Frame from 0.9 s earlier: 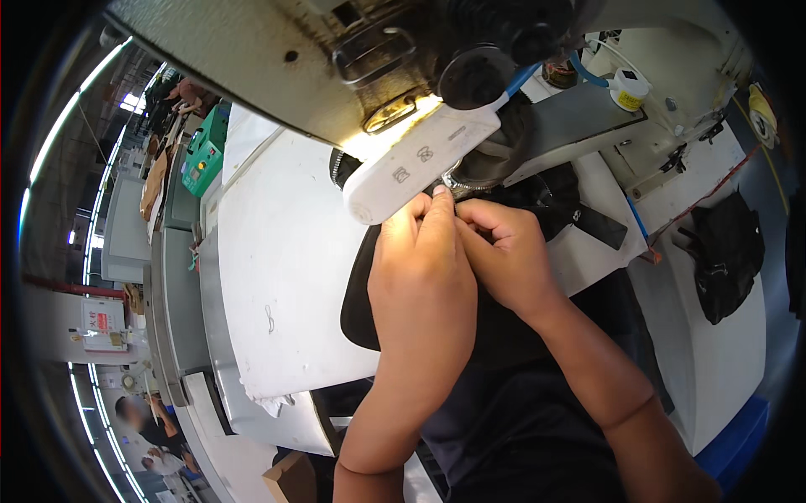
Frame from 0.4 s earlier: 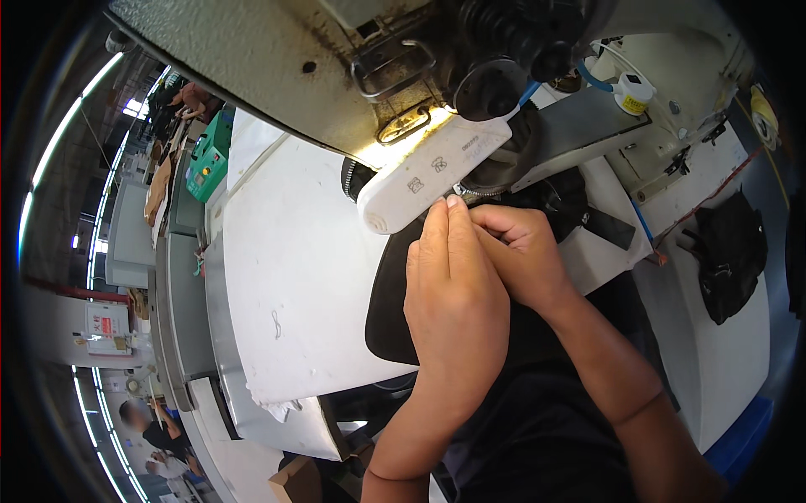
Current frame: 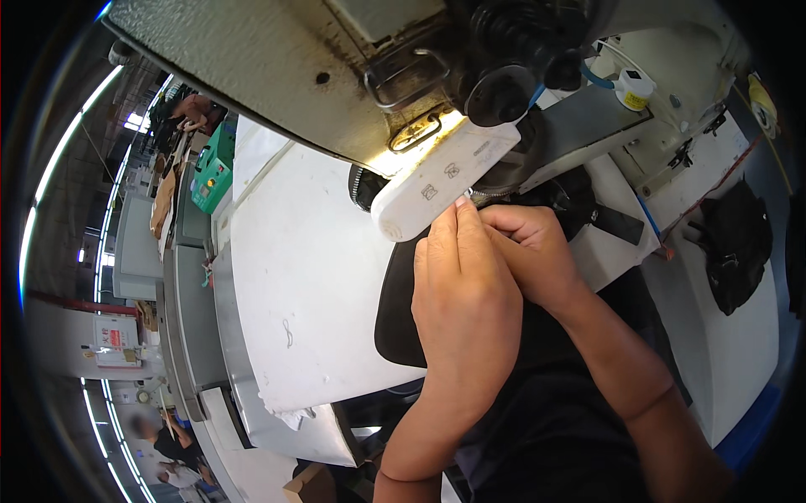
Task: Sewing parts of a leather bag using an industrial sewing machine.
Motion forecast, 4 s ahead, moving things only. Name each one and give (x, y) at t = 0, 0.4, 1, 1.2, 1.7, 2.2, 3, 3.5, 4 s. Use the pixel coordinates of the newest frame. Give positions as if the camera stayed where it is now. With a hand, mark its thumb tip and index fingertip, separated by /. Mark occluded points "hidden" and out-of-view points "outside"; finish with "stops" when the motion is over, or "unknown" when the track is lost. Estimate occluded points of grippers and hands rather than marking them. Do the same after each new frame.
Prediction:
black bag panel with zipper: (526, 321) (517, 306) (506, 310) (500, 308) (515, 309) (518, 301) (520, 303) (514, 298) (494, 299)
left hand: (484, 230)/(468, 202) (472, 239)/(462, 203) (459, 237)/(456, 206) (454, 236)/(453, 205) (474, 234)/(458, 205) (471, 231)/(460, 199) (476, 233)/(458, 206) (473, 219)/(452, 196) (462, 225)/(448, 199)
right hand: (470, 223)/(470, 245) (468, 222)/(468, 247) (471, 216)/(473, 233) (471, 216)/(474, 233) (472, 217)/(469, 232) (473, 213)/(474, 238) (473, 225)/(471, 230) (471, 216)/(471, 229) (488, 184)/(495, 240)

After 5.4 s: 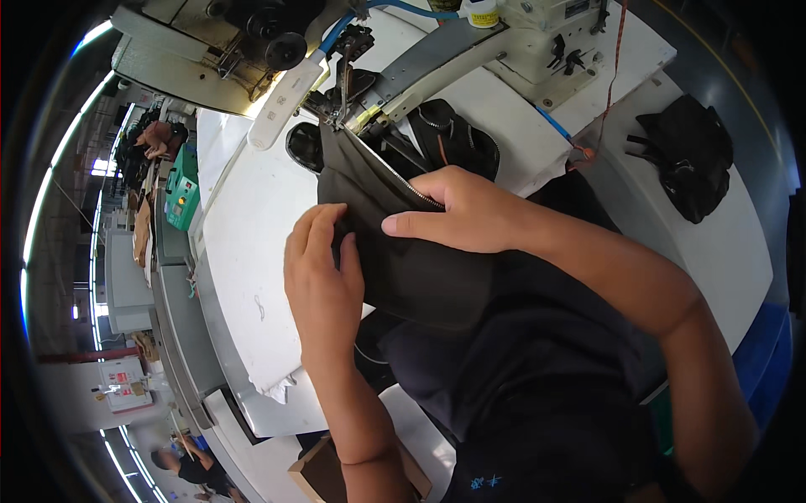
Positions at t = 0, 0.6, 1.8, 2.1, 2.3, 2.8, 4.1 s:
black bag panel with zipper: (397, 245) (406, 255) (384, 250) (388, 219) (382, 224) (383, 226) (369, 222)
left hand: (347, 239)/(338, 209) (386, 205)/(394, 173) (385, 191)/(396, 166) (392, 233)/(371, 183) (381, 215)/(349, 176) (362, 188)/(329, 174) (341, 208)/(316, 174)
right hand: (390, 240)/(431, 235) (423, 201)/(415, 197) (402, 203)/(413, 208) (407, 201)/(418, 217) (400, 203)/(411, 221) (406, 212)/(414, 216) (401, 206)/(409, 215)

